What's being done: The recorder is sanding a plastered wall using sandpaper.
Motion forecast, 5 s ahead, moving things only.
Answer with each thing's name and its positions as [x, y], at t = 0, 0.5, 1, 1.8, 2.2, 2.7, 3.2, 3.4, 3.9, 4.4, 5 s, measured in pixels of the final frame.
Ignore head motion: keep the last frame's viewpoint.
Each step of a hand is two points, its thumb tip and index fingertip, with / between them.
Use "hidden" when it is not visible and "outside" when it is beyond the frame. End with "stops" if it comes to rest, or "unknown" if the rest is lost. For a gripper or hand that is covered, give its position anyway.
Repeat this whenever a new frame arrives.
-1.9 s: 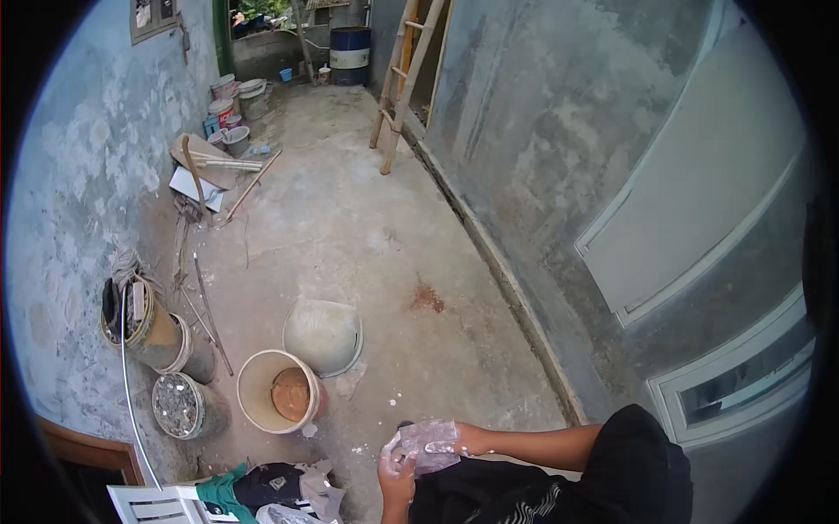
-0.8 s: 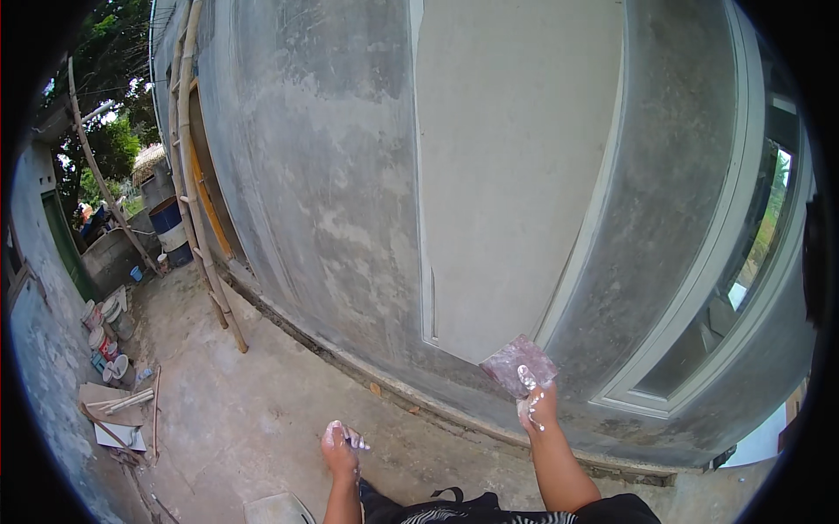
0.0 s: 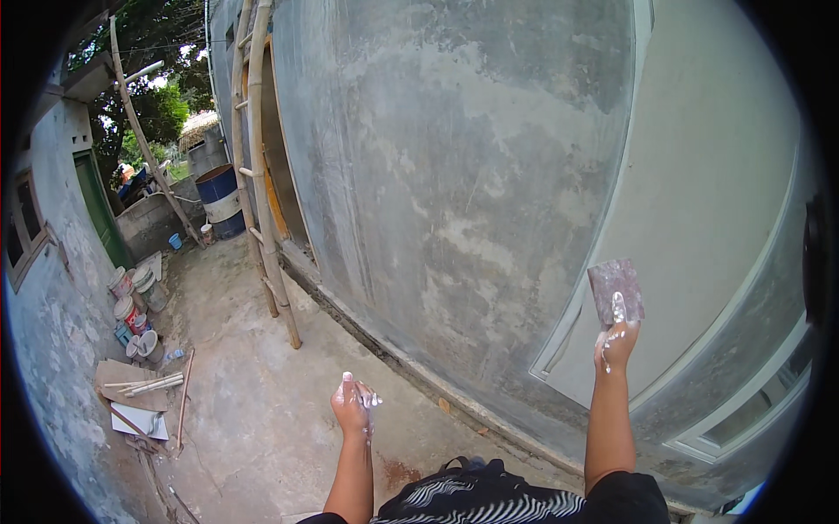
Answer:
sheet of sandpaper: [616, 292] [590, 126] [584, 116] [578, 119] [579, 128] [584, 134] [598, 148] [561, 139] [551, 146] [569, 146] [603, 132]
left hand: [347, 377]/[356, 390] [354, 337]/[347, 322] [380, 259]/[379, 252] [395, 162]/[397, 146] [400, 143]/[396, 125] stops
right hand: [615, 305]/[617, 296] [572, 137]/[577, 122] [555, 124]/[566, 100] [558, 136]/[561, 117] [561, 137]/[567, 118] [564, 138]/[577, 126] [578, 152]/[593, 143] [550, 150]/[561, 133] [538, 161]/[542, 142] [552, 160]/[557, 140] [578, 134]/[596, 128]

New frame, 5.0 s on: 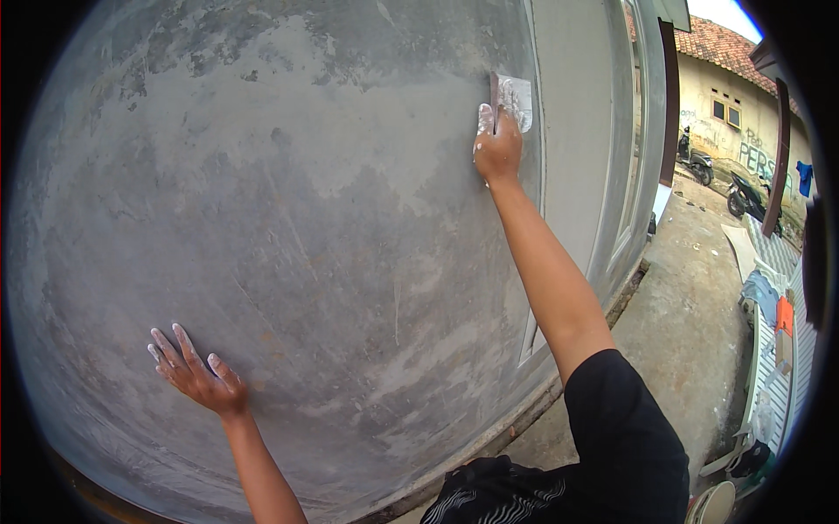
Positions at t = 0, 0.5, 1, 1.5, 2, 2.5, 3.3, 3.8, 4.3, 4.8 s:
sheet of sandpaper: [510, 103] [471, 95] [472, 83] [498, 80] [506, 97] [497, 143] [498, 233] [498, 241] [508, 221] [513, 178]
right hand: [474, 122]/[482, 103] [452, 121]/[457, 98] [450, 112]/[456, 89] [473, 97]/[475, 94] [478, 114]/[481, 97] [479, 169]/[484, 142] [483, 251]/[486, 236] [475, 267]/[479, 253] [486, 240]/[494, 222] [492, 203]/[498, 178]

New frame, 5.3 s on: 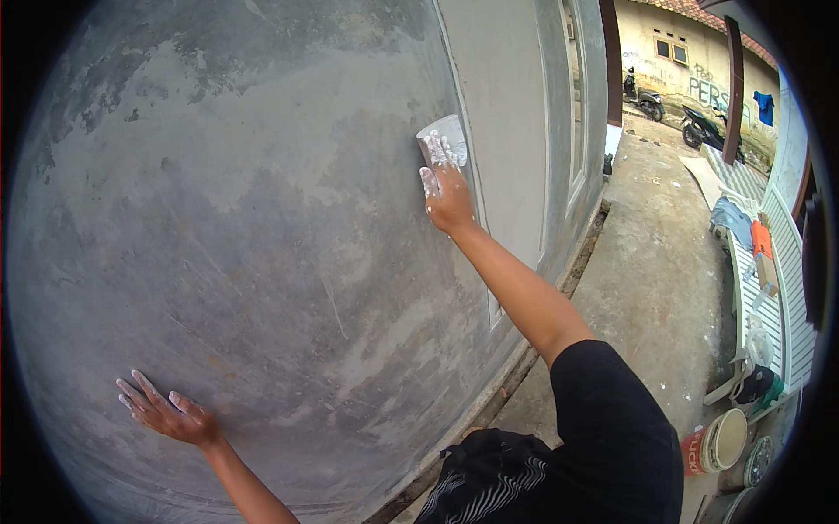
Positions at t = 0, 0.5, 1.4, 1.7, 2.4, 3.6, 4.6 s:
sheet of sandpaper: [442, 144] [456, 127] [467, 120] [467, 135] [432, 109] [428, 136] [440, 214]
right hand: [428, 166]/[432, 154] [432, 143]/[433, 141] [440, 131]/[438, 137] [446, 141]/[446, 145] [412, 131]/[414, 126] [410, 169]/[413, 146] [422, 246]/[422, 221]

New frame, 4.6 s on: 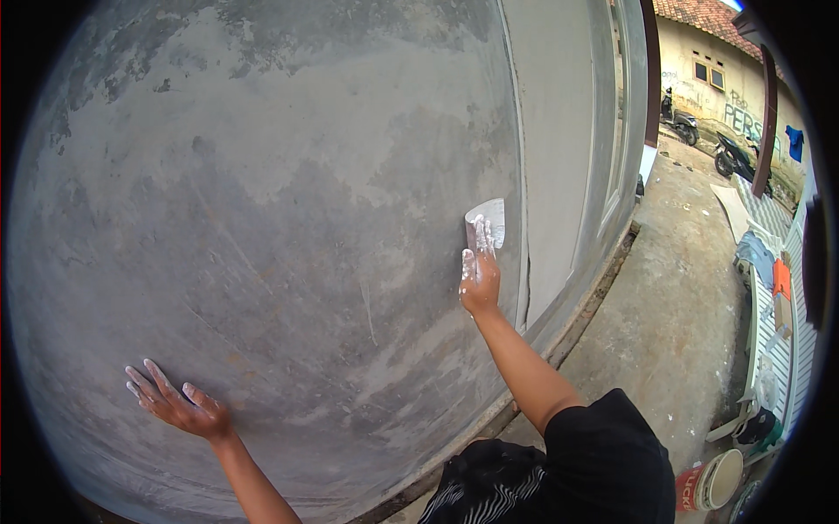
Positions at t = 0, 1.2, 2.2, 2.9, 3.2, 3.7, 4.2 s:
sheet of sandpaper: [485, 225] [491, 215] [506, 211] [497, 203] [493, 197] [504, 198] [496, 188]
right hand: [463, 256]/[465, 231] [473, 245]/[475, 232] [486, 235]/[486, 228] [484, 229]/[484, 218] [479, 227]/[481, 215] [485, 222]/[486, 212] [483, 218]/[485, 207]

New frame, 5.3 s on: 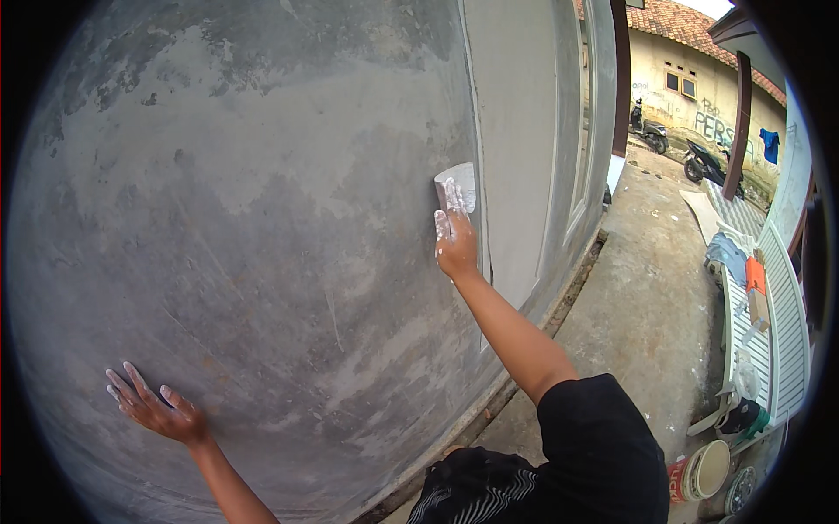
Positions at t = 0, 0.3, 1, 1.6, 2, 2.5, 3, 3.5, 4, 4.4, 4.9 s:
sheet of sandpaper: [455, 190] [461, 185] [459, 182] [448, 205] [460, 208] [463, 205] [428, 223] [267, 280] [252, 303] [208, 346] [202, 453]
right hand: [442, 217]/[445, 200] [443, 210]/[445, 211] [437, 214]/[440, 189] [434, 233]/[436, 213] [447, 232]/[450, 213] [443, 233]/[447, 214] [411, 256]/[412, 229] [282, 324]/[254, 299] [291, 348]/[262, 328] [354, 265]/[347, 223] [369, 260]/[373, 219]

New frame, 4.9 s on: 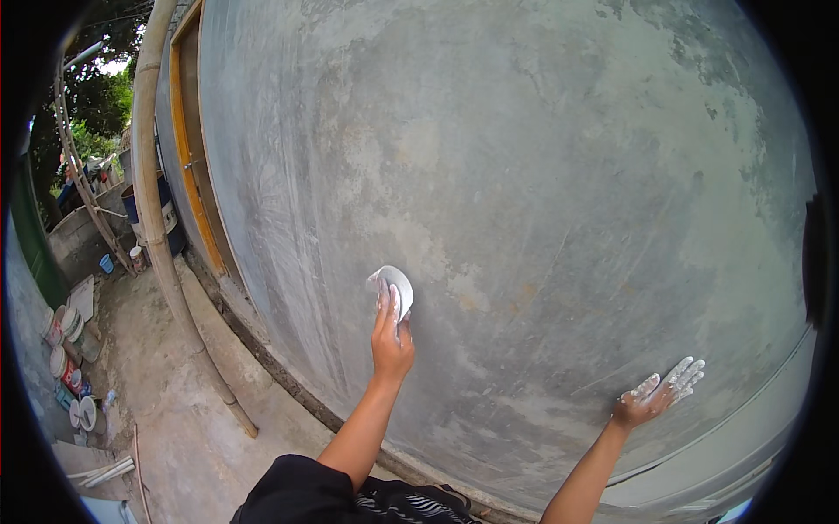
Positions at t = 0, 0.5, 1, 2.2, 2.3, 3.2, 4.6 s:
sheet of sandpaper: [392, 293] [376, 249] [365, 233] [386, 220] [404, 249] [395, 242] [367, 190]
left hand: [401, 316]/[394, 287] [392, 276]/[383, 246] [385, 264]/[374, 234] [405, 253]/[393, 223] [422, 275]/[411, 244] [413, 275]/[402, 246] [385, 231]/[376, 202]
right hand: [659, 377]/[690, 358] [662, 381]/[691, 364] [662, 377]/[691, 361] [649, 404]/[673, 379] [649, 402]/[671, 377] [647, 398]/[669, 371] unknown

